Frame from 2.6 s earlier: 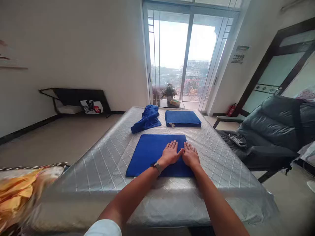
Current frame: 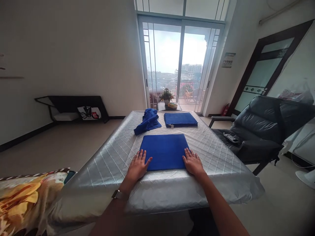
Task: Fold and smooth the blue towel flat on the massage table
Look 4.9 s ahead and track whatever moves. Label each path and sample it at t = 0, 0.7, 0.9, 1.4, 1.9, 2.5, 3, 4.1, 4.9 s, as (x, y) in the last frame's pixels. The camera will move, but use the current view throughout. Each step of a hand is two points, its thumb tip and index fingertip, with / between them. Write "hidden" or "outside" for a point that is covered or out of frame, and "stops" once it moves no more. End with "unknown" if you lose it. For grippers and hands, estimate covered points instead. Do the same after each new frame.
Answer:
left hand: (151, 159)/(146, 151) (152, 160)/(145, 151) (151, 160)/(144, 152) (187, 155)/(183, 149) (158, 157)/(154, 150) (154, 161)/(148, 152) (153, 162)/(148, 153) (184, 150)/(181, 144) (155, 148)/(150, 143)
right hand: (184, 156)/(185, 149) (184, 154)/(186, 147) (184, 154)/(186, 148) (184, 155)/(185, 148) (184, 154)/(185, 147) (184, 155)/(186, 148) (182, 148)/(184, 143) stops

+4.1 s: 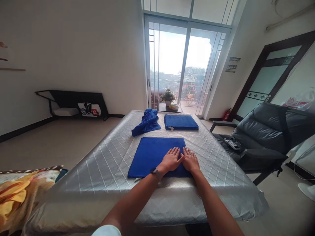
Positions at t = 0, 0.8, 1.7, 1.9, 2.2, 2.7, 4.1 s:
left hand: (183, 156)/(180, 149) (152, 151)/(147, 145) (151, 152)/(146, 146) (151, 153)/(146, 146) (149, 151)/(142, 146) (176, 154)/(172, 147) (151, 146)/(145, 141)
right hand: (182, 155)/(183, 148) (182, 154)/(184, 148) (180, 149)/(183, 144) (180, 149)/(183, 143) (180, 149)/(183, 144) (180, 149)/(182, 144) (178, 143)/(181, 138)

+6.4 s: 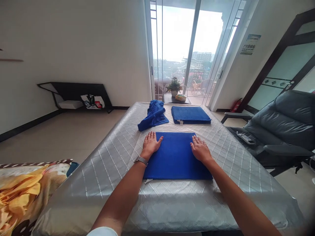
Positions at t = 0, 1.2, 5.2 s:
left hand: (162, 137)/(154, 132) (198, 148)/(194, 142) unknown
right hand: (191, 143)/(192, 137) (194, 149)/(194, 141) (195, 155)/(196, 147)

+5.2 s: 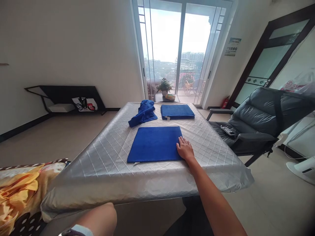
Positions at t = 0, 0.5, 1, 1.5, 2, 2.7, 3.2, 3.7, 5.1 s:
right hand: (177, 143)/(179, 137) (177, 143)/(179, 137) (177, 145)/(178, 138) (177, 143)/(179, 137) (178, 145)/(180, 139) (178, 151)/(180, 143) (177, 150)/(181, 143) (177, 150)/(181, 143) (178, 144)/(181, 139)

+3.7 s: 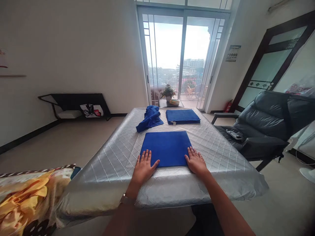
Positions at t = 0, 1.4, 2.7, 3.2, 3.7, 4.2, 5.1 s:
left hand: (158, 161)/(150, 151) (174, 150)/(169, 143) (175, 147)/(170, 140) (171, 142)/(165, 137) (156, 142)/(149, 138) (156, 142)/(149, 138) (180, 136)/(175, 132)
right hand: (186, 156)/(188, 148) (186, 150)/(188, 144) (184, 143)/(186, 137) (184, 143)/(186, 137) (183, 142)/(185, 137) (181, 136)/(183, 132) (182, 136)/(184, 132)

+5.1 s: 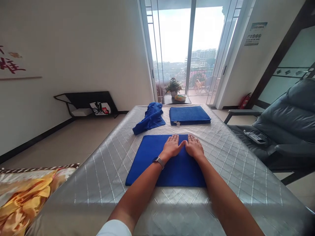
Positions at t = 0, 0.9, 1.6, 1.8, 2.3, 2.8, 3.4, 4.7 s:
left hand: (184, 141)/(179, 136) (154, 139)/(146, 135) (168, 145)/(165, 138) (175, 150)/(171, 142) (158, 141)/(152, 136) (175, 139)/(167, 134) (167, 140)/(161, 135) (157, 139)/(150, 135)

